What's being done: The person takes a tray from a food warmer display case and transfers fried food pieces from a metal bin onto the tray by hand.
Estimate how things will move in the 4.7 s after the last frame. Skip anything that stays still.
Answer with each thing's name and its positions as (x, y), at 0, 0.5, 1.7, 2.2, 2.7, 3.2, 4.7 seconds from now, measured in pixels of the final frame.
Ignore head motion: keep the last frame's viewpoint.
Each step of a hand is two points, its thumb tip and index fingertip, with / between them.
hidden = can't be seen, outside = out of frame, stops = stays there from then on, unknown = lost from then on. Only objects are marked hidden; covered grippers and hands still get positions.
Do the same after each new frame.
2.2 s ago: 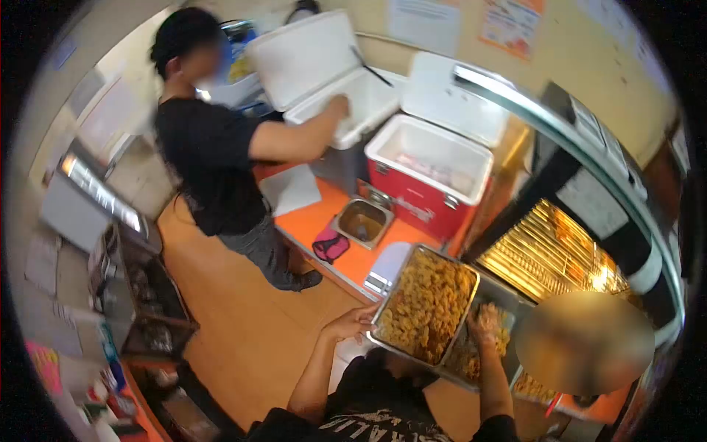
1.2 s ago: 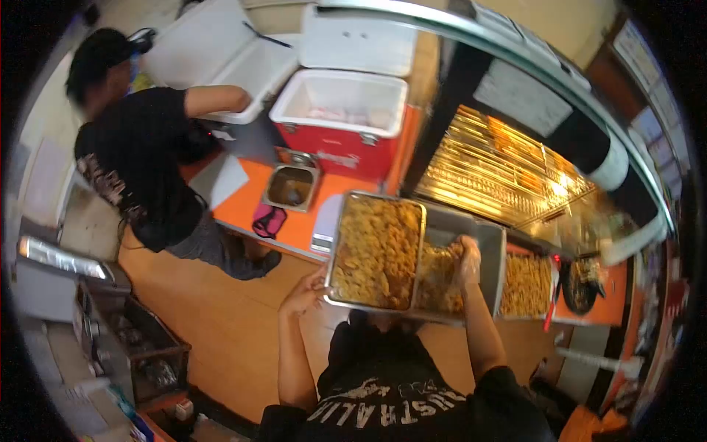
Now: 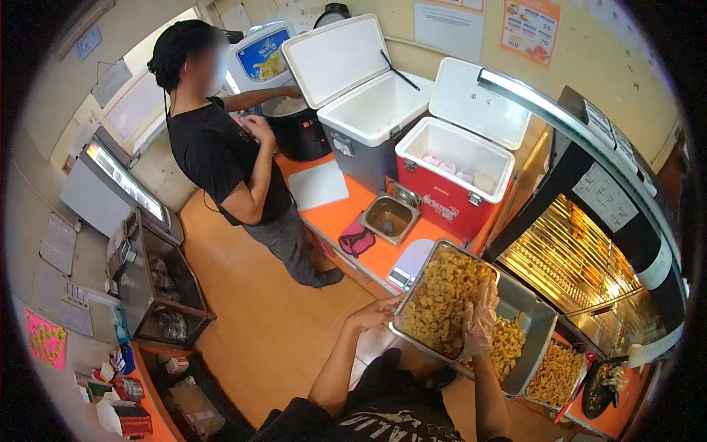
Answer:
right hand: (469, 303)/(486, 282) (491, 316)/(506, 300) (524, 349)/(522, 336) (519, 344)/(523, 338) (516, 343)/(521, 332) (485, 314)/(486, 303) (493, 316)/(497, 309)

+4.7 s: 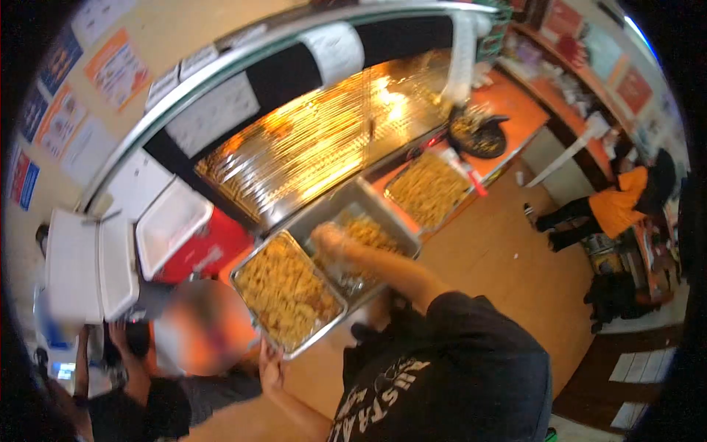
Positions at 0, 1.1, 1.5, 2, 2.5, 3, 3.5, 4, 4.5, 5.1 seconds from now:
right hand: (322, 250)/(319, 241) (317, 242)/(315, 237) (281, 272)/(277, 279) (284, 349)/(258, 326) (351, 230)/(350, 221) (344, 253)/(338, 229) (347, 218)/(346, 217) (328, 221)/(319, 231) (277, 315)/(265, 305) (321, 232)/(316, 228)

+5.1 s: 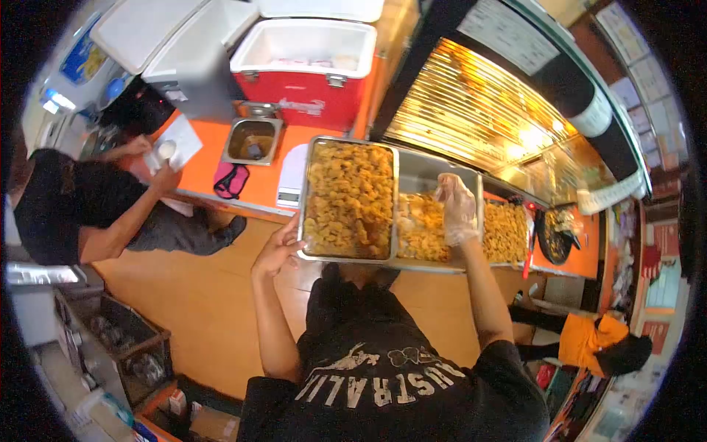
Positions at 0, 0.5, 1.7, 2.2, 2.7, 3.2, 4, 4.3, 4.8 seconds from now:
right hand: (441, 189)/(437, 181) (444, 229)/(447, 220) (443, 223)/(443, 219) (439, 232)/(440, 222) (444, 221)/(442, 220) (464, 200)/(450, 189) (352, 192)/(354, 165) (429, 201)/(419, 197) (419, 227)/(424, 229)

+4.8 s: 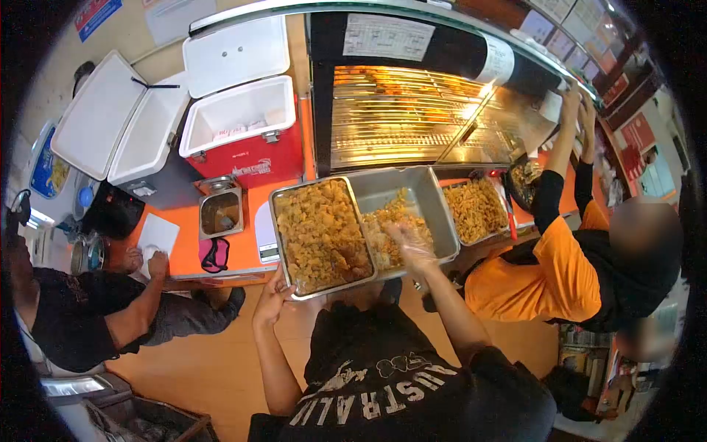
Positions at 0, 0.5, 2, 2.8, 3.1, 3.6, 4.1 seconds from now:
left hand: (294, 288)/(281, 264) (294, 288)/(279, 263) (295, 285)/(291, 277) stops
right hand: (387, 235)/(394, 235) (378, 241)/(384, 236) (411, 246)/(416, 242) (429, 260)/(431, 252) (410, 259)/(420, 235) (412, 242)/(420, 228) (410, 247)/(418, 234)

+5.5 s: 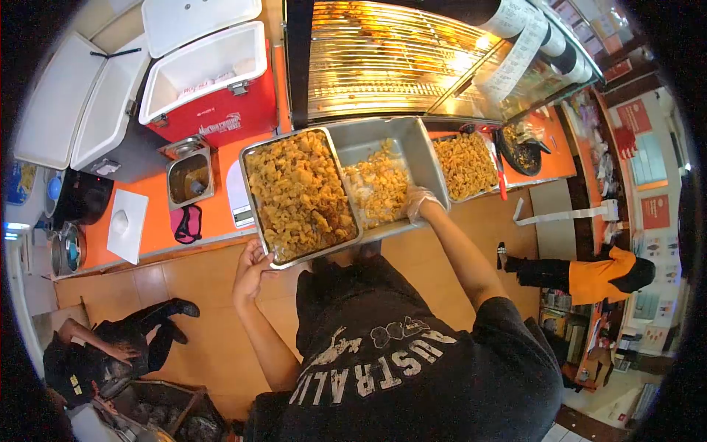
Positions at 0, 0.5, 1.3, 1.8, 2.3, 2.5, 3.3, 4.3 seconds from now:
right hand: (404, 214)/(410, 205) (399, 218)/(406, 211) (422, 148)/(403, 152) (396, 149)/(383, 155) (319, 188)/(325, 175) (303, 212)/(316, 177) (317, 206)/(330, 171) (399, 199)/(401, 199)

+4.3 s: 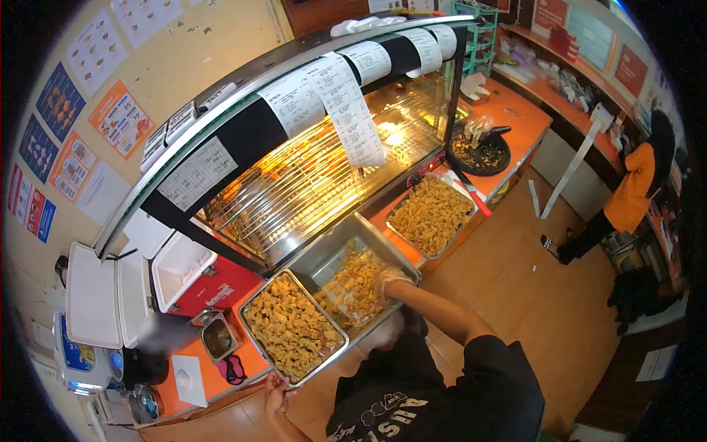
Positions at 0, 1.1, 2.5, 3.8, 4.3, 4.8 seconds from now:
right hand: (381, 287)/(384, 285) (381, 304)/(384, 298) (304, 320)/(303, 302) (360, 295)/(363, 293) (341, 297)/(340, 293) (350, 254)/(349, 252)

